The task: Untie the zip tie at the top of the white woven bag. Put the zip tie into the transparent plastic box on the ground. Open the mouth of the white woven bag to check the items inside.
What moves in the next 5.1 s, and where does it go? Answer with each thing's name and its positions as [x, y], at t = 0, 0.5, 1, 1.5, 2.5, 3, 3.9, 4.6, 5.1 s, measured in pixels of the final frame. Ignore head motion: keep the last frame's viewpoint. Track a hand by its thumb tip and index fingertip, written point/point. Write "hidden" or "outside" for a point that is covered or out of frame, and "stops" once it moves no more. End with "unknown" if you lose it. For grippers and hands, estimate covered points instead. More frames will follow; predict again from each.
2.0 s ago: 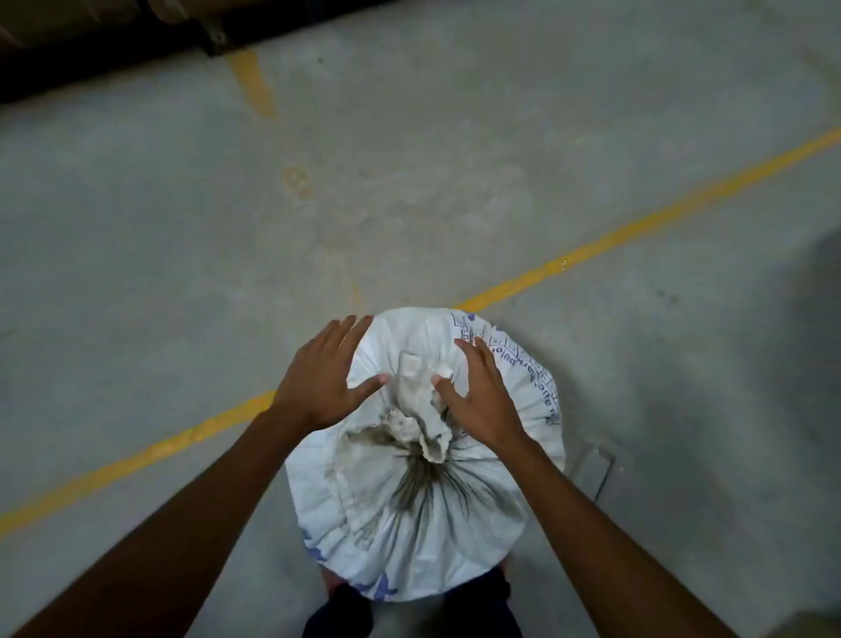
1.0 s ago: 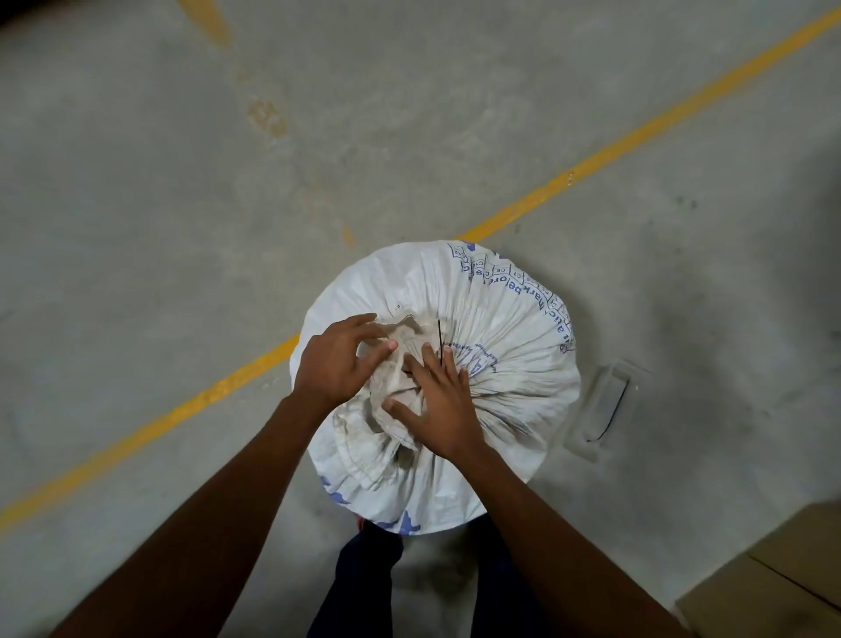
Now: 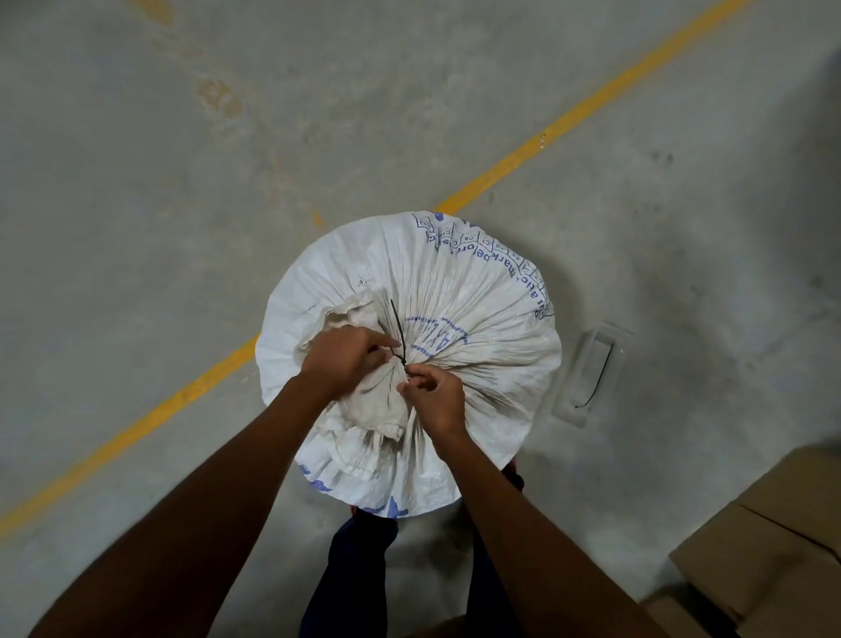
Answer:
white woven bag: [409, 363] [407, 361] [415, 359] [426, 357] [444, 353] [280, 323] stops
black zip tie: [402, 347] [400, 358] [428, 365] [450, 339] [555, 333] [721, 349] [619, 363] hidden hidden
left hand: [391, 349]/[396, 346] [391, 355]/[396, 355] [408, 356]/[409, 355] [427, 340]/[427, 340] [473, 345]/[470, 341] [651, 373]/[645, 374] [589, 370]/[586, 362] [628, 324]/[657, 269] [456, 324]/[439, 235]
right hand: [400, 390]/[405, 372] [404, 381]/[401, 379] [448, 386]/[441, 393] [491, 363]/[483, 376] [564, 334]/[560, 331] [663, 384]/[663, 387] [595, 387]/[599, 381] [647, 345]/[685, 297] [498, 355]/[499, 260]

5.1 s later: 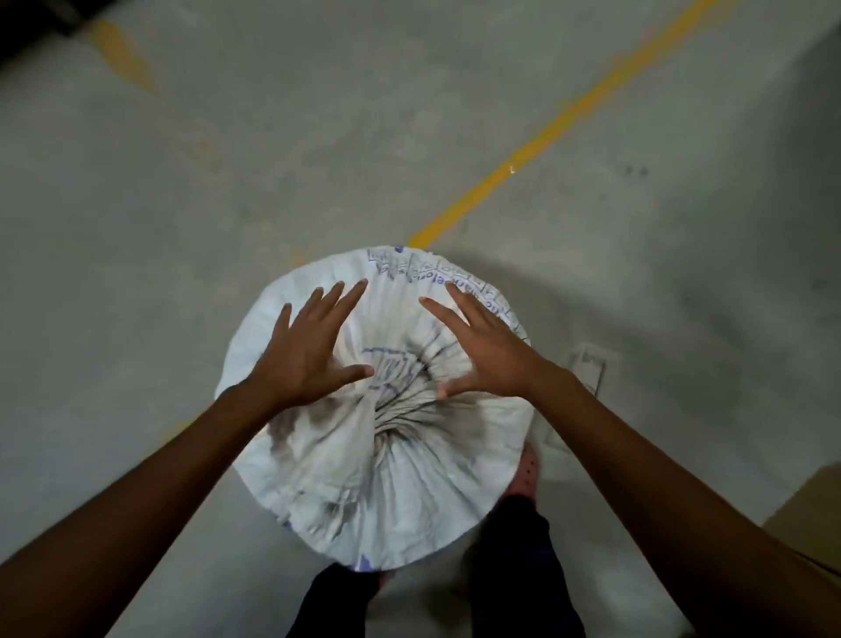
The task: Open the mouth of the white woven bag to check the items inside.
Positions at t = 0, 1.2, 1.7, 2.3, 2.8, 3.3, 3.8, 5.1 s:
white woven bag: [376, 405] [308, 428] [340, 418] [342, 416] [347, 411] [355, 407] [356, 406] [348, 411]
left hand: [379, 369]/[359, 279] [275, 445]/[260, 392] [328, 417]/[347, 425] [365, 447]/[353, 411] [377, 446]/[364, 421] [383, 455]/[359, 418] [381, 468]/[361, 450] [320, 492]/[327, 458]
right hand: [430, 397]/[428, 298] [375, 373]/[370, 335] [409, 383]/[417, 335] [390, 375]/[399, 379] [384, 388]/[374, 361] [417, 421]/[407, 399] [430, 449]/[443, 418] [386, 517]/[389, 481]

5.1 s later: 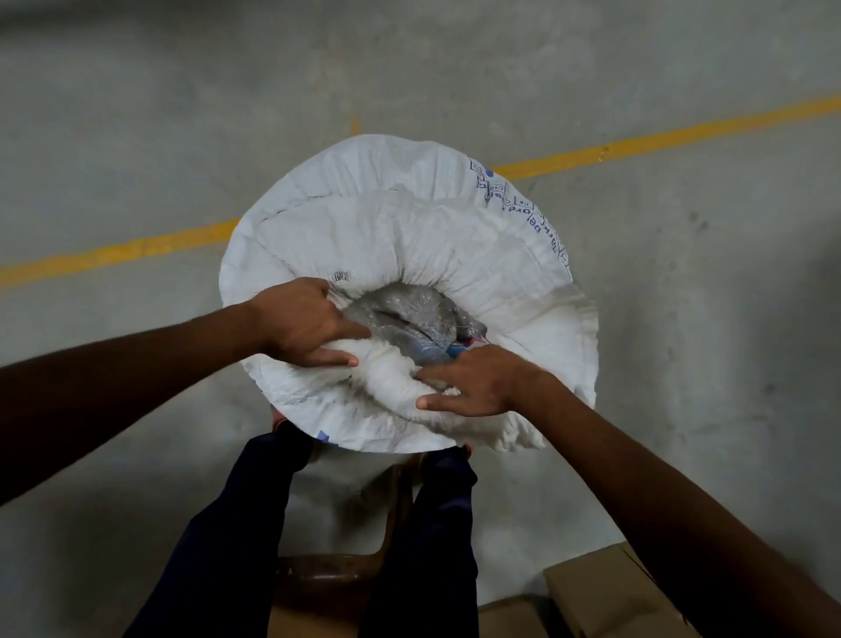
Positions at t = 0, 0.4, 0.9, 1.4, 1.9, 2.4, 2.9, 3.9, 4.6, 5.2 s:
white woven bag: [407, 296] [403, 295] [403, 294] [403, 295] [399, 285] [402, 275] [402, 276] [401, 284] [399, 290] [400, 281]
left hand: [356, 356]/[363, 329] [359, 405]/[332, 379] [351, 417]/[356, 390] [376, 397]/[358, 395] [377, 297]/[335, 216] [354, 212]/[296, 159] [343, 250]/[303, 191] [370, 417]/[364, 398] [357, 442]/[334, 431] [387, 377]/[394, 355]
right hand: [418, 404]/[414, 377] [426, 432]/[417, 402] [421, 429]/[411, 387] [397, 395]/[397, 391] [449, 280]/[478, 237] [466, 253]/[501, 184] [459, 280]/[474, 209] [432, 453]/[438, 426] [419, 425]/[462, 436] [417, 407]/[418, 390]

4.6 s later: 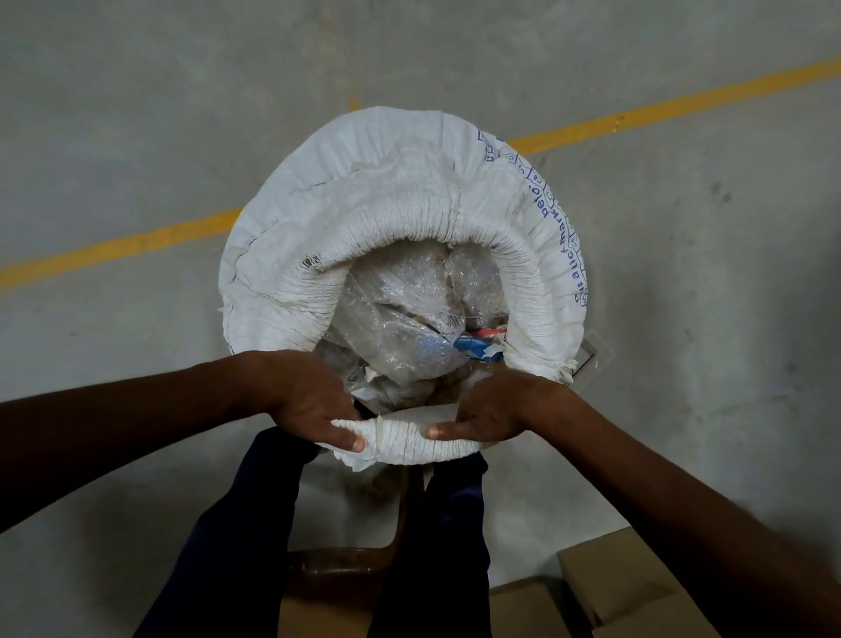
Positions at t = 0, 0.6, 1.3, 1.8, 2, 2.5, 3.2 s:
white woven bag: [402, 284] [403, 275] [403, 270] [408, 253] [407, 250] [404, 251] [399, 259]
left hand: [362, 448]/[339, 434] [391, 381]/[399, 353] [378, 224]/[362, 174] [354, 220]/[339, 117] [351, 207]/[331, 95] [351, 204]/[334, 99] [352, 232]/[368, 176]
right hand: [428, 428]/[473, 436] [424, 410]/[426, 389] [491, 252]/[492, 194] [490, 207]/[516, 134] [492, 184]/[518, 108] [482, 177]/[501, 109] [452, 204]/[475, 121]

